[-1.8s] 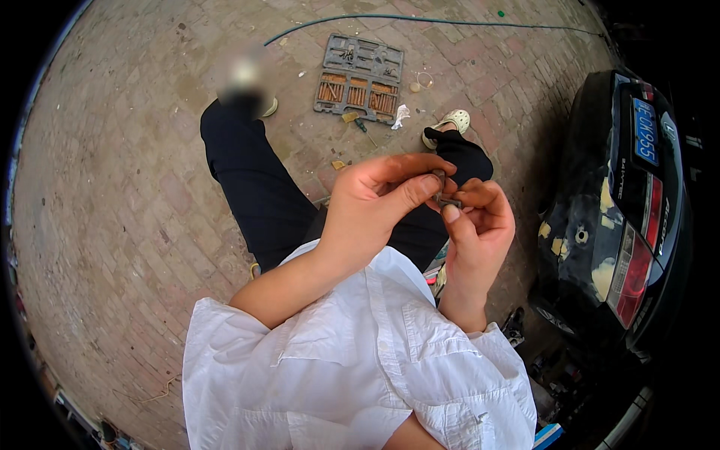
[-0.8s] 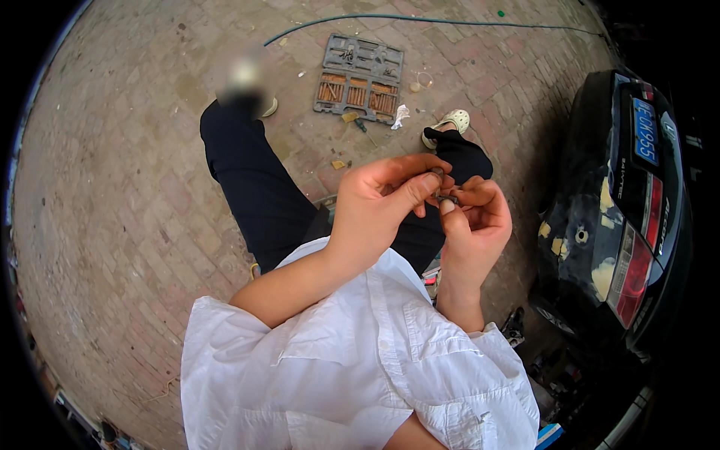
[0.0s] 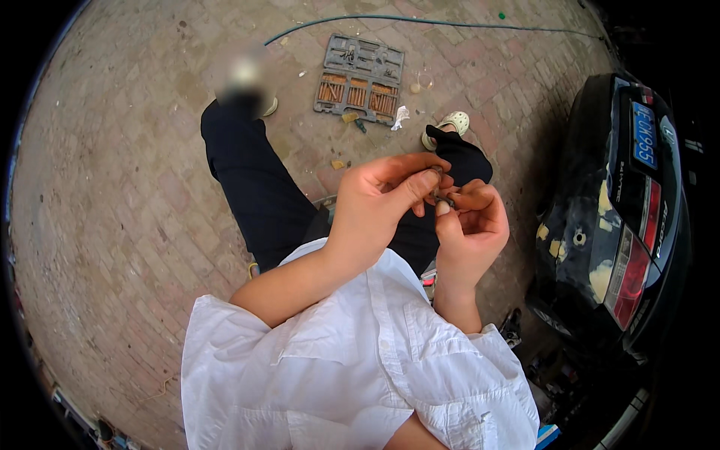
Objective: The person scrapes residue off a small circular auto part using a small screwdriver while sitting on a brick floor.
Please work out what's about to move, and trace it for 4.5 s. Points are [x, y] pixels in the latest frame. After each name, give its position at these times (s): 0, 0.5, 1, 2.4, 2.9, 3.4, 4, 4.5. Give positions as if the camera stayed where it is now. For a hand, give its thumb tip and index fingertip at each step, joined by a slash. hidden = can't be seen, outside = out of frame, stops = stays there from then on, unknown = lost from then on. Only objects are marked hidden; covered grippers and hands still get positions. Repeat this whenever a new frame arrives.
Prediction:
small circular auto part: [446, 201] [450, 198] [443, 203] [445, 198] [451, 205] [454, 198] [465, 192] [469, 187]
left hand: [433, 177]/[442, 166] [436, 182]/[443, 170] [432, 181]/[441, 170] [433, 176]/[443, 166] [431, 169]/[448, 165] [434, 175]/[449, 167] [432, 196]/[434, 169] [434, 197]/[442, 173]
right hand: [440, 201]/[457, 200] [444, 204]/[461, 205] [441, 204]/[456, 205] [443, 199]/[457, 198] [443, 209]/[459, 202] [449, 201]/[466, 196] [460, 196]/[473, 184] [468, 191]/[477, 177]

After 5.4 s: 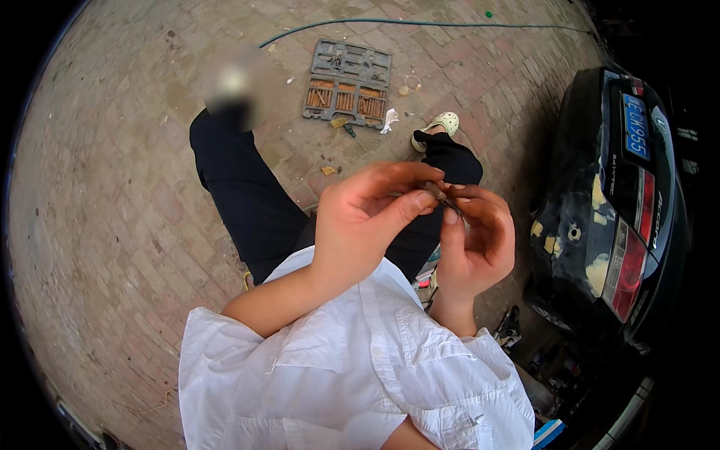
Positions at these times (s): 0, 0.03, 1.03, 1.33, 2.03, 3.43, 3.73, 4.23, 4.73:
small metal screwdriver bit: [434, 191] [434, 191] [428, 188] [426, 190] [425, 191] [416, 182] [414, 181] stops
small circular auto part: [452, 207] [452, 207] [443, 202] [440, 207] [436, 210] [429, 195] [424, 197] stops
left hand: [423, 198]/[429, 172] [422, 198]/[429, 172] [418, 194]/[427, 183] [422, 197]/[429, 183] [421, 196]/[428, 184] [412, 186]/[419, 174] [409, 186]/[418, 175] stops
right hand: [447, 208]/[463, 203] [446, 209]/[462, 203] [437, 209]/[453, 208] [439, 210]/[453, 211] [437, 213]/[450, 214] [430, 205]/[439, 203] [427, 204]/[438, 203] stops

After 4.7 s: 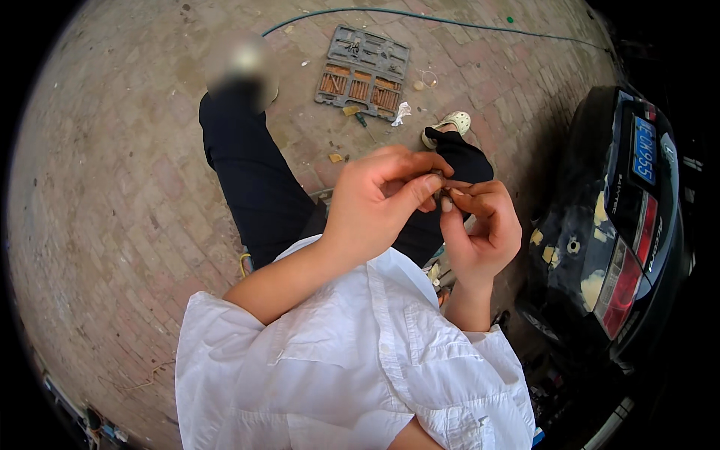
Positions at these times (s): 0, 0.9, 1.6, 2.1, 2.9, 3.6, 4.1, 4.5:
small circular auto part: [446, 195] [446, 191] [462, 200] [451, 198] [449, 191] [446, 191] [443, 195] [460, 196]
left hand: [434, 184]/[441, 174] [430, 177]/[440, 170] [436, 178]/[448, 168] [437, 183]/[448, 171] [437, 174]/[447, 166] [432, 174]/[442, 165] [426, 169]/[438, 161] [429, 170]/[446, 155]
right hand: [446, 203]/[459, 201] [444, 199]/[455, 199] [458, 205]/[472, 193] [449, 204]/[467, 201] [444, 197]/[464, 198] [441, 198]/[459, 199] [440, 202]/[459, 201] [452, 202]/[474, 198]

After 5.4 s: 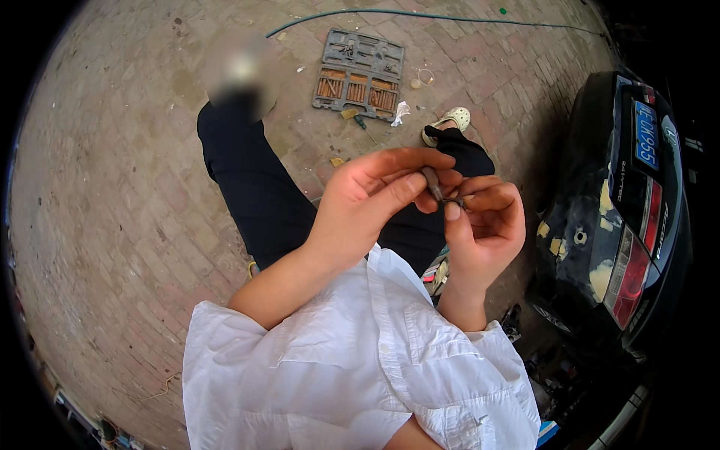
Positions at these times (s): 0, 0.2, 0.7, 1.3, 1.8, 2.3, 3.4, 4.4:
left hand: [422, 178]/[441, 161] [428, 184]/[441, 161] [427, 189]/[436, 177] [425, 189]/[434, 177] [429, 193]/[436, 179] [429, 194]/[436, 180] [421, 191]/[426, 173] [414, 191]/[421, 165]
right hand: [446, 209]/[469, 205] [445, 203]/[467, 202] [442, 206]/[460, 208] [440, 205]/[460, 210] [445, 202]/[465, 207] [445, 203]/[464, 208] [450, 191]/[467, 190] [467, 191]/[458, 174]

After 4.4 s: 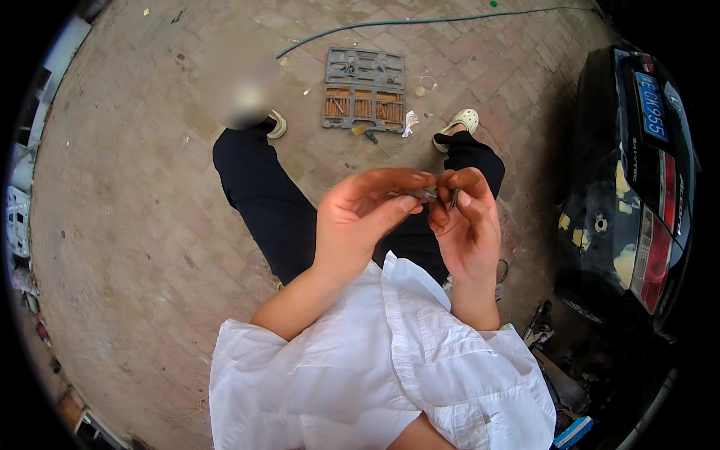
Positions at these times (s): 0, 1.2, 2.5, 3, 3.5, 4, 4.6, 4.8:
small metal screwdriver bit: [422, 193] [422, 193] [422, 211] [423, 215] [426, 212] [425, 214] stops
small circular auto part: [453, 198] [445, 195] [432, 215] [433, 217] [438, 219] stops
left hand: [409, 205]/[413, 180] [417, 204]/[418, 181] [416, 194]/[416, 182] [425, 201]/[423, 186] [421, 195]/[425, 185] [418, 191]/[423, 189] stops
right hand: [463, 198]/[452, 183] [447, 201]/[454, 190] [435, 216]/[441, 207] [434, 218]/[440, 206] [435, 220]/[442, 211] stops

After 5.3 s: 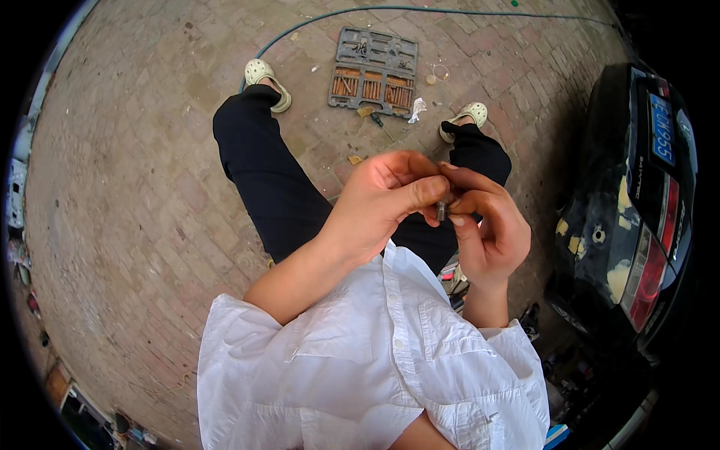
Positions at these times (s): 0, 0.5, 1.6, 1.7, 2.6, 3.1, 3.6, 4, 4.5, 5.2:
small metal screwdriver bit: [441, 208] [437, 206] [443, 210] [443, 210] [436, 204] [436, 204] [440, 205] [435, 203] [431, 204] [452, 179]
small circular auto part: [451, 213] [447, 211] [453, 217] [453, 216] [445, 209] [443, 211] [447, 210] [444, 208] [438, 212] [472, 194]
left hand: [436, 181]/[439, 179] [436, 179]/[435, 182] [442, 182]/[442, 185] [442, 182]/[442, 185] [436, 177]/[439, 179] [434, 179]/[436, 183] [437, 177]/[439, 181] [434, 176]/[432, 182] [432, 179]/[431, 181] [433, 175]/[445, 156]
right hand: [451, 208]/[459, 203] [446, 207]/[454, 203] [454, 214]/[462, 207] [453, 214]/[461, 207] [446, 207]/[454, 203] [446, 211]/[451, 204] [447, 209]/[455, 201] [450, 208]/[456, 201] [443, 208]/[447, 201] [477, 198]/[480, 188]

